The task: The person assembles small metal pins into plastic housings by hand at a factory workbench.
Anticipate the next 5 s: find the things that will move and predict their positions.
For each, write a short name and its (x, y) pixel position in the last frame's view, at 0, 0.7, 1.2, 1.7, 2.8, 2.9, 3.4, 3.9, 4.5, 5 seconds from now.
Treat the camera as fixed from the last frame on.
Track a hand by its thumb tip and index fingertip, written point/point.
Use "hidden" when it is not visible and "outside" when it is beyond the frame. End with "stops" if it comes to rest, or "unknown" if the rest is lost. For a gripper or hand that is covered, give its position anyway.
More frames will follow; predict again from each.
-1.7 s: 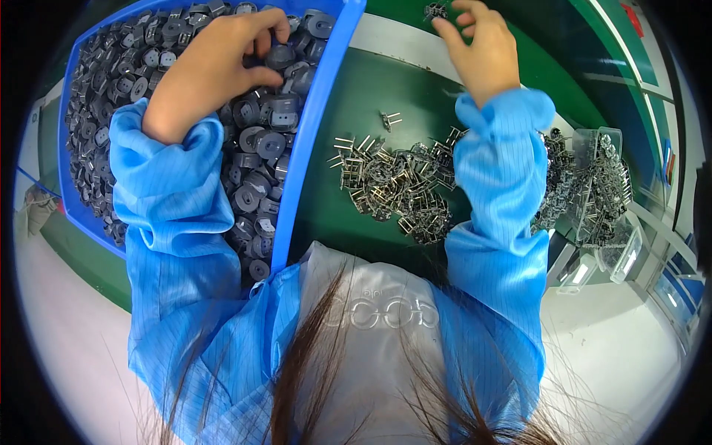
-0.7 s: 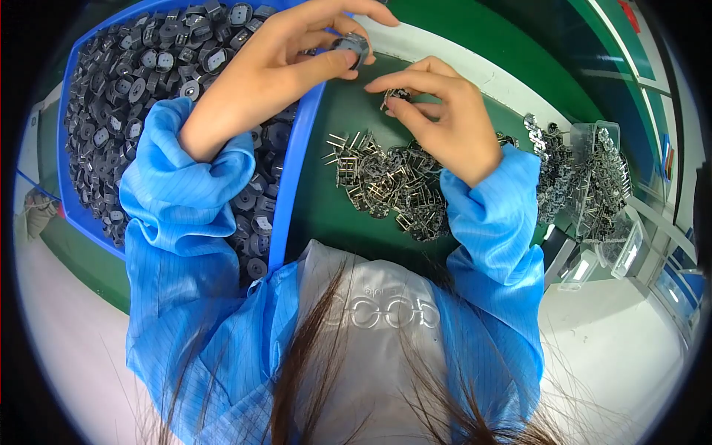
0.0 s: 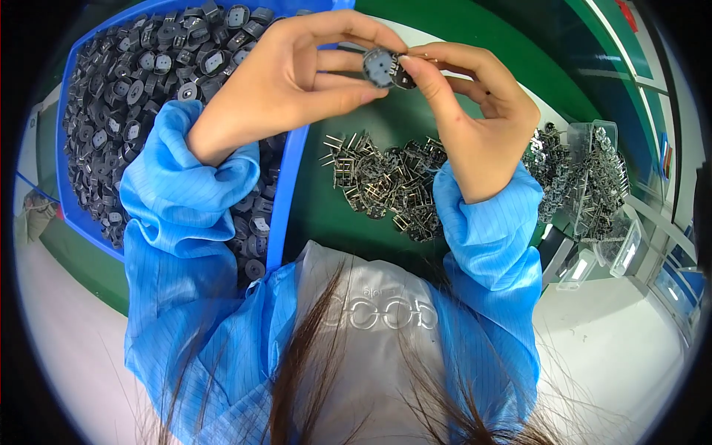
grey plastic housing: (379, 68) (370, 80) (376, 62) (435, 9) hidden hidden hidden hidden hidden hidden
black insert with metal pins: (404, 72) (381, 82) (378, 76) (436, 12) hidden hidden hidden hidden hidden hidden
grey plastic housing: hidden hidden hidden hidden (352, 30) (348, 33) (345, 68) (370, 71) (363, 77) (371, 62)
black insert with metal pins: hidden hidden hidden hidden (359, 146) (371, 136) (363, 102) (398, 73) (374, 76) (371, 76)
left hand: (371, 91)/(392, 45) (367, 104)/(368, 68) (349, 85)/(360, 49) (272, 40)/(278, 9) (348, 48)/(370, 19) (347, 61)/(370, 22) (359, 101)/(370, 57) (360, 89)/(365, 46) (370, 97)/(360, 61) (340, 81)/(343, 57)
right hand: (407, 65)/(418, 54) (393, 77)/(401, 64) (380, 82)/(371, 49) (442, 9)/outside (358, 144)/(342, 137) (368, 141)/(352, 133) (372, 91)/(375, 76) (397, 60)/(400, 47) (387, 68)/(390, 57) (375, 79)/(366, 34)

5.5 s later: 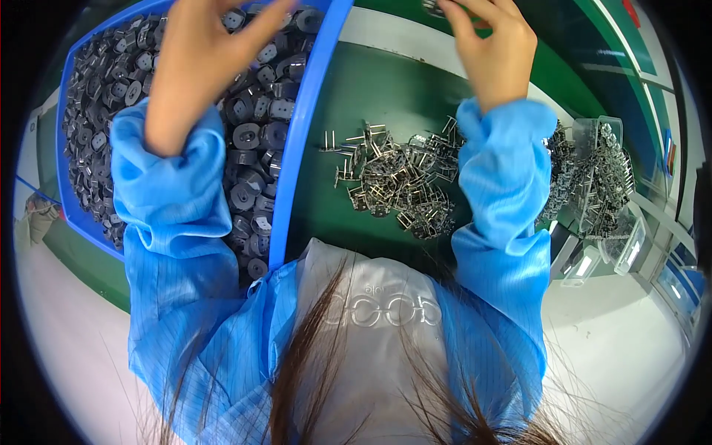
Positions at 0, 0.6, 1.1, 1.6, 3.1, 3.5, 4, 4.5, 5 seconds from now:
grey plastic housing: hidden hidden hidden hidden (371, 66) (374, 41) (381, 17) (462, 11) (436, 2)
black insert with metal pins: hidden (366, 136) (377, 122) (377, 95) (382, 67) (374, 51) (382, 23) (462, 12) (436, 2)
grey plastic housing: hidden hidden hidden hidden (330, 75) (314, 57) (319, 41) (323, 25) (329, 9)
left hand: (299, 14)/outside (183, 38)/(172, 13) (212, 55)/(202, 22) (289, 79)/(296, 24) (374, 97)/(375, 60) (351, 69)/(350, 44) (355, 27)/outside (361, 29)/(367, 21) (355, 19)/outside
right hand: (448, 10)/outside (357, 141)/(373, 125) (374, 121)/(378, 110) (389, 93)/(387, 78) (404, 67)/(404, 44) (385, 51)/(377, 22) (394, 20)/(384, 1) (474, 20)/(476, 8) (450, 121)/(446, 110)

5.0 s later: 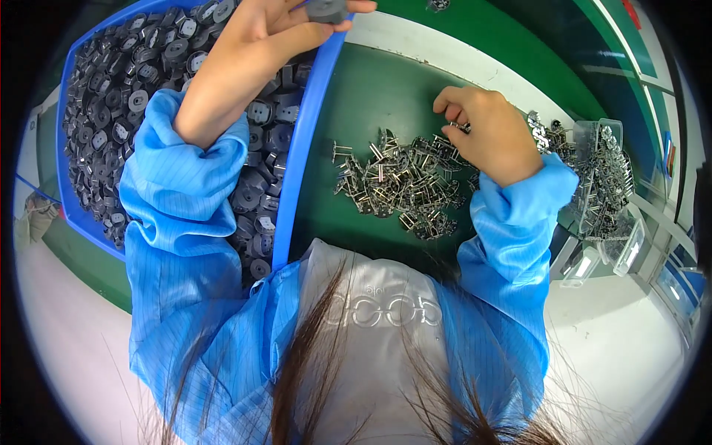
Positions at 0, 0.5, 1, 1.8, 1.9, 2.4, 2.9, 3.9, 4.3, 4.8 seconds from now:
grey plastic housing: (327, 10) (370, 60) (371, 68) (370, 72) (372, 74) (370, 62) (370, 44) (449, 16) stops
black insert with metal pins: (458, 127) (419, 87) (392, 76) (382, 73) (379, 73) (374, 66) (373, 59) (450, 14) stops
grey plastic housing: hidden hidden hidden hidden hidden hidden hidden (241, 84) (240, 57) (394, 95)
black insert with metal pins: hidden hidden hidden hidden hidden hidden hidden (472, 125) (470, 123) (399, 69)
left hand: (355, 20)/outside (359, 66)/(384, 42) (370, 98)/(398, 50) (367, 94)/(366, 59) (366, 92)/(365, 58) (345, 75)/(361, 42) (360, 65)/(347, 2) (255, 86)/(259, 51) (255, 70)/(255, 39) (373, 109)/(387, 69)
right hand: (450, 122)/(446, 111) (434, 91)/(414, 73) (402, 73)/(400, 49) (396, 63)/(397, 50) (389, 64)/(394, 48) (391, 72)/(388, 22) (386, 54)/(376, 23) (463, 132)/(466, 126) (471, 127)/(473, 122) (421, 69)/(434, 58)

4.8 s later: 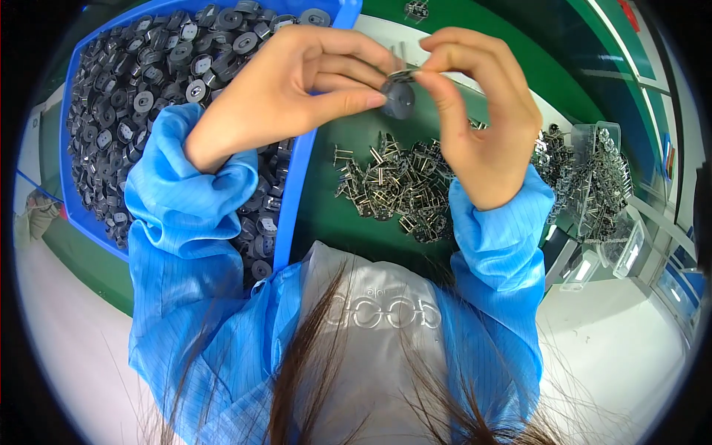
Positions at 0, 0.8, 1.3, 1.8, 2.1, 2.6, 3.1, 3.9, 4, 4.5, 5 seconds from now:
grey plastic housing: (397, 99) (314, 168) (334, 126) (361, 77) (390, 73) (382, 48) (379, 62) (375, 79) (377, 76) (377, 65) (459, 17)
black insert with metal pins: (402, 73) (397, 100) (476, 91) (471, 88) (427, 84) (375, 113) (358, 132) (385, 81) (385, 76) (382, 76) (460, 20)
left hand: (376, 111)/(391, 74) (383, 131)/(418, 64) (313, 172)/(325, 156) (361, 94)/(374, 54) (379, 97)/(379, 61) (370, 40)/(387, 25) (384, 80)/(417, 63) (380, 105)/(382, 70) (379, 100)/(386, 68) (364, 78)/(367, 41) (314, 41)/(327, 4)
right hand: (423, 74)/(435, 64) (410, 95)/(411, 74) (483, 85)/(492, 74) (475, 81)/(479, 42) (431, 78)/(430, 50) (374, 103)/(378, 84) (362, 118)/(368, 87) (405, 76)/(406, 57) (406, 79)/(402, 58) (386, 74)/(379, 22) (464, 21)/(461, 8)

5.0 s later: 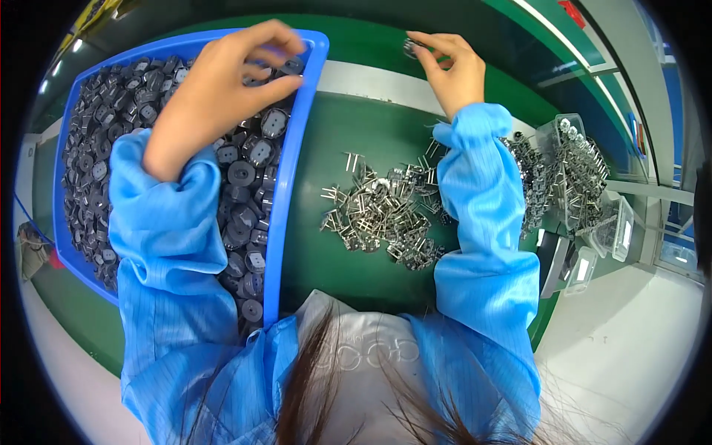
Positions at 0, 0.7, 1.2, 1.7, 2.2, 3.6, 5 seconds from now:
grey plastic housing: (412, 48) (415, 64) (415, 64) (415, 64) hidden hidden hidden
grey plastic housing: hidden hidden (346, 95) (370, 102) (365, 103) (439, 70) (370, 68)
black insert with metal pins: (354, 162) (350, 144) (384, 111) (383, 104) (371, 109) (440, 72) (371, 67)
grey plastic housing: hidden hidden hidden hidden hidden (275, 130) (340, 80)
left hand: (290, 80)/(299, 47) (258, 85)/(244, 78) (342, 121)/(352, 73) (374, 134)/(366, 96) (364, 126)/(368, 85) (273, 140)/(279, 112) (360, 90)/(369, 41)
right hand: (418, 52)/(413, 41) (358, 145)/(346, 134) (389, 102)/(383, 84) (388, 89)/(386, 75) (391, 92)/(391, 75) (440, 62)/(439, 54) (389, 158)/(379, 135)

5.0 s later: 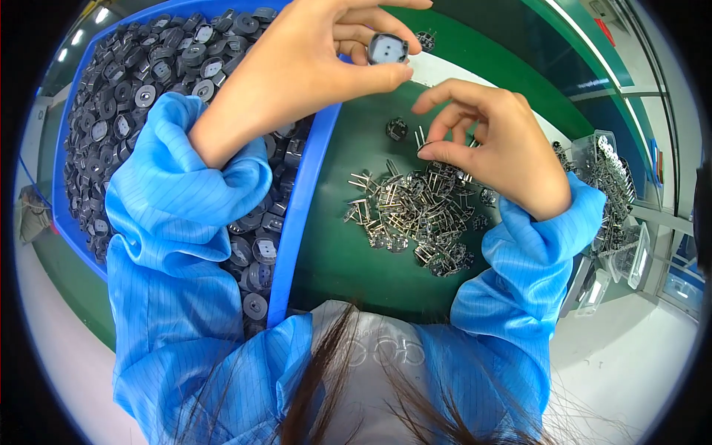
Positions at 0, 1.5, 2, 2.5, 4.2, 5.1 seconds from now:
grey plastic housing: (388, 50) (414, 70) (421, 62) (413, 84) (421, 53) (453, 43)
black insert with metal pins: (426, 145) (449, 45) (443, 53) (428, 85) (432, 49) (455, 41)
left hand: (414, 62)/(424, 14) (423, 104)/(439, 38) (427, 92)/(428, 32) (404, 108)/(425, 54) (390, 100)/(418, 35) (268, 113)/(295, 95)
right hand: (431, 148)/(423, 120) (459, 61)/(464, 44) (457, 76)/(447, 50) (449, 69)/outside (430, 48)/(423, 22) (391, 131)/(391, 108)

